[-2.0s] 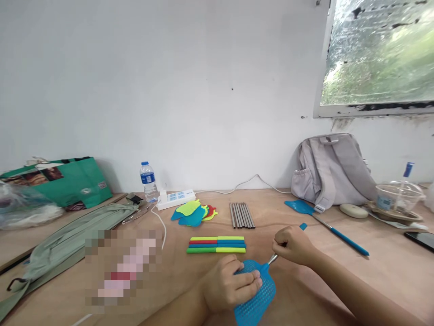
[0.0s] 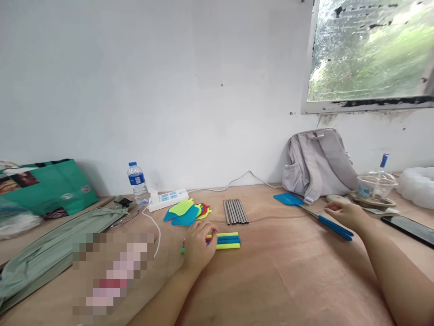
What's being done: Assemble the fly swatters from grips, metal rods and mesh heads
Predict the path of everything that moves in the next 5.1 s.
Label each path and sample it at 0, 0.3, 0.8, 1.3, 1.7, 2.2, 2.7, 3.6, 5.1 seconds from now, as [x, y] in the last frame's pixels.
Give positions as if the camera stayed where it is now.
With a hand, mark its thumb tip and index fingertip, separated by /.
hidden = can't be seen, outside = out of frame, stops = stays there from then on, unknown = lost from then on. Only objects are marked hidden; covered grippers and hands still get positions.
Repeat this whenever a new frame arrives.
yellow grip: [227, 246] [227, 246] [227, 246] [230, 250] [227, 249] [230, 239] [228, 236] [224, 233] [244, 261]
metal rod: [243, 211] [243, 211] [243, 211] [251, 218] [252, 217] [271, 218] [269, 227] [259, 230] [262, 257]
left hand: [212, 232]/[217, 234] [213, 233]/[218, 236] [219, 244]/[224, 244] [221, 252]/[227, 251] [225, 252]/[228, 249] [228, 241]/[231, 240] [226, 238]/[231, 239] [223, 235]/[218, 228] [246, 268]/[248, 276]
right hand: [327, 210]/[327, 211] [284, 217]/[280, 216] [255, 229]/[247, 222] [255, 230]/[257, 232] [260, 217]/[264, 218] [255, 224]/[258, 223] [251, 233]/[251, 231] [265, 218]/[251, 228] [249, 252]/[245, 271]

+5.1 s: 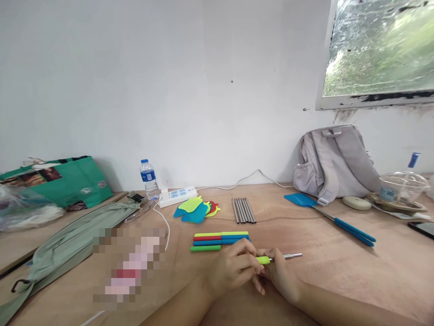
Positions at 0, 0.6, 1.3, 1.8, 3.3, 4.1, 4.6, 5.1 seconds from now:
yellow grip: [258, 261] [246, 248] [257, 253] [263, 259] [268, 233] [263, 237] [265, 239] [277, 232]
metal rod: [278, 258] [269, 243] [269, 238] [271, 236] [260, 218] [246, 225] [247, 226] [259, 228]
yellow mesh head: [191, 205] [191, 205] [191, 203] [191, 210] [195, 207] [211, 215] [211, 216] [220, 223]
left hand: [258, 268]/[261, 276] [228, 234]/[223, 235] [186, 222]/[192, 208] [187, 224]/[194, 214] [187, 209]/[189, 204] [201, 211]/[203, 207] [203, 211]/[205, 207] [219, 220]/[216, 212]
right hand: [261, 252]/[256, 271] [258, 233]/[258, 257] [259, 241]/[273, 253] [264, 244]/[274, 249] [263, 231]/[268, 228] [260, 235]/[257, 232] [260, 236]/[258, 234] [272, 232]/[271, 236]

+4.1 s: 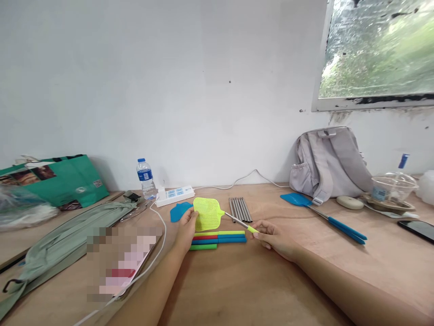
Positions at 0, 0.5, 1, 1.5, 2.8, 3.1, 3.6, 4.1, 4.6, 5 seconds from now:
yellow grip: [258, 235] [260, 237] [272, 231] [275, 233] [279, 238] [279, 240] [279, 238] [278, 229] [272, 229] [273, 230]
metal rod: [242, 224] [243, 225] [255, 227] [259, 232] [266, 241] [267, 245] [265, 241] [259, 229] [254, 227] [256, 227]
yellow mesh head: [207, 214] [208, 215] [217, 221] [220, 228] [231, 254] [235, 263] [231, 253] [221, 230] [214, 222] [216, 223]
left hand: [198, 210]/[200, 206] [200, 210]/[202, 206] [215, 218]/[212, 211] [222, 231]/[220, 223] [227, 250]/[231, 253] [232, 254]/[232, 259] [230, 249]/[228, 252] [227, 235]/[224, 232] [216, 225]/[213, 217] [216, 222]/[215, 215]
right hand: [255, 234]/[252, 231] [255, 234]/[253, 233] [268, 231]/[266, 234] [271, 236]/[269, 238] [272, 241]/[274, 243] [272, 242]/[277, 248] [270, 241]/[274, 245] [266, 231]/[270, 234] [270, 232]/[264, 228] [272, 233]/[269, 231]

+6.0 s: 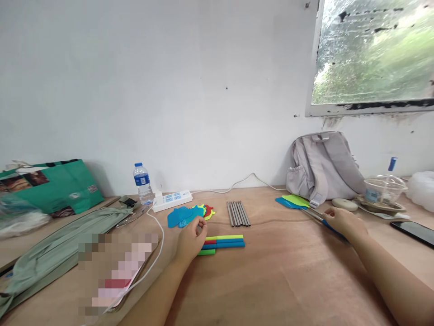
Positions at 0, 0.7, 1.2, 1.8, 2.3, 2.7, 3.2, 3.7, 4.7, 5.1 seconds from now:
yellow grip: [316, 214] [343, 227] stops
blue grip: [231, 245] [231, 245] [231, 244] [231, 245] [234, 247] [235, 247] [237, 242] [251, 248] [248, 251] [248, 251]
metal rod: [245, 213] [245, 213] [245, 213] [263, 222] [275, 226] [274, 232] [276, 230] [281, 218] [246, 222] [248, 223]
left hand: [205, 226]/[206, 227] [216, 240]/[221, 238] [221, 247]/[226, 246] [226, 249]/[230, 246] [229, 251]/[232, 248] [232, 250]/[235, 247] [235, 248]/[237, 245] [248, 252]/[251, 251] [241, 252]/[244, 241] [181, 223]/[182, 211]
right hand: [324, 215]/[325, 218] [258, 231]/[249, 226] [256, 229]/[250, 227] [264, 226]/[266, 224] [263, 227]/[267, 231] [258, 240]/[260, 238] [260, 229]/[262, 230] [266, 224]/[264, 215] [243, 205]/[237, 222] [244, 210]/[239, 228]

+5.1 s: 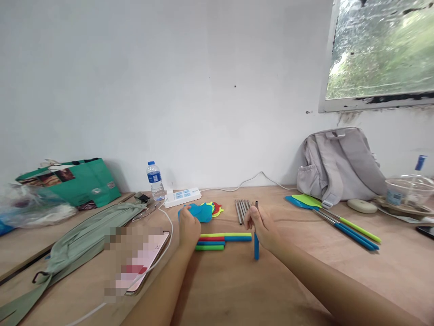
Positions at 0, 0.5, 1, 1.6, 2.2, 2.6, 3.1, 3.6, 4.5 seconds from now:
blue grip: [256, 246] [259, 248] [267, 246] [288, 231] [288, 231] [290, 230] [297, 236] [296, 239] [317, 211]
metal rod: [257, 220] [262, 227] [251, 234] [264, 221] [263, 222] [266, 228] [271, 235] [272, 238] [296, 199]
blue mesh head: [190, 212] [191, 212] [194, 208] [212, 207] [221, 216] [223, 223] [230, 229] [230, 234] [269, 183]
left hand: [191, 218]/[192, 208] [189, 224]/[190, 213] [192, 219]/[194, 215] [208, 213]/[204, 213] [217, 220]/[213, 220] [224, 228]/[217, 220] [237, 239]/[228, 229] [230, 241]/[226, 235] [206, 220]/[204, 218]
right hand: [253, 207]/[247, 225] [257, 222]/[253, 239] [262, 250]/[259, 249] [283, 234]/[275, 223] [284, 235]/[275, 225] [288, 235]/[278, 228] [288, 237]/[285, 241] [286, 239]/[295, 253] [309, 211]/[308, 212]

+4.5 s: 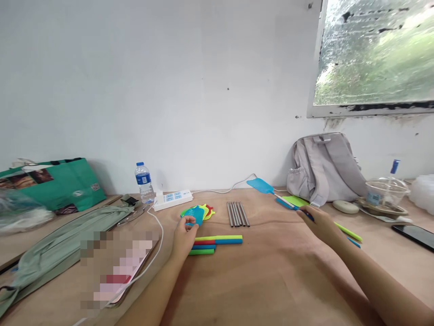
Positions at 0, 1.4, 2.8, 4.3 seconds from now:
blue grip: [305, 213] [340, 232] stops
metal rod: [286, 201] [315, 216] stops
blue mesh head: [260, 186] [293, 202] stops
blue grip: [229, 242] [229, 242] [233, 243] [241, 244]
metal rod: [244, 214] [249, 215] [273, 235] [264, 242]
left hand: [197, 224]/[195, 221] [210, 235]/[215, 235] [226, 246]/[233, 244] [236, 246]/[235, 246]
right hand: [298, 213]/[297, 214] [253, 228]/[252, 226] [255, 236]/[256, 237] [262, 237]/[269, 256]

